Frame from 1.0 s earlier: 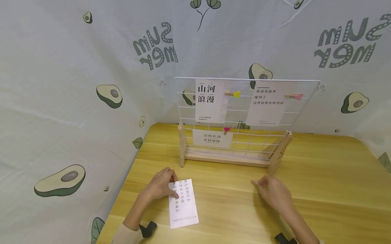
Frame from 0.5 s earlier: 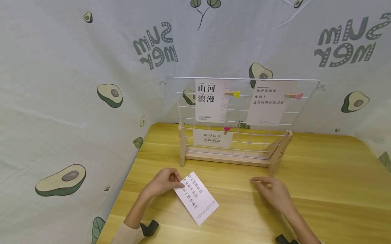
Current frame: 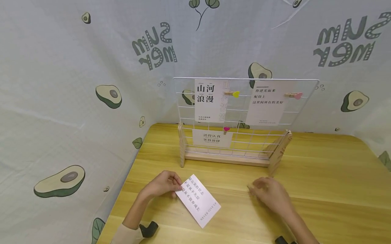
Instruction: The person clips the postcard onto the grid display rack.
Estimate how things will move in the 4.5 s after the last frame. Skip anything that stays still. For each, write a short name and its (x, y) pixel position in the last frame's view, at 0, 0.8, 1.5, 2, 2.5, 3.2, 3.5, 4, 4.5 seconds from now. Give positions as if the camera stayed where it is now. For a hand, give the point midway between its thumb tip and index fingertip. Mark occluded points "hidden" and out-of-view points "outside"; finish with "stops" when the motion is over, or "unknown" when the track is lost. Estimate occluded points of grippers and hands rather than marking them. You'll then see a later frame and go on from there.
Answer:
white postcard with three lines of Chinese text: (198, 201) (210, 184) (228, 170) (243, 157) (256, 146) (260, 145) (260, 145) (258, 145) (257, 145)
small wooden clip: (250, 188) (255, 183) (257, 180) (255, 183) (256, 183) (260, 167) (273, 146) (276, 136) (273, 134)
left hand: (188, 189) (198, 182) (215, 171) (231, 162) (242, 152) (247, 150) stops
right hand: (260, 188) (263, 186) (270, 182) (266, 184) (266, 183) (272, 169) (285, 150) (289, 139) (284, 136)

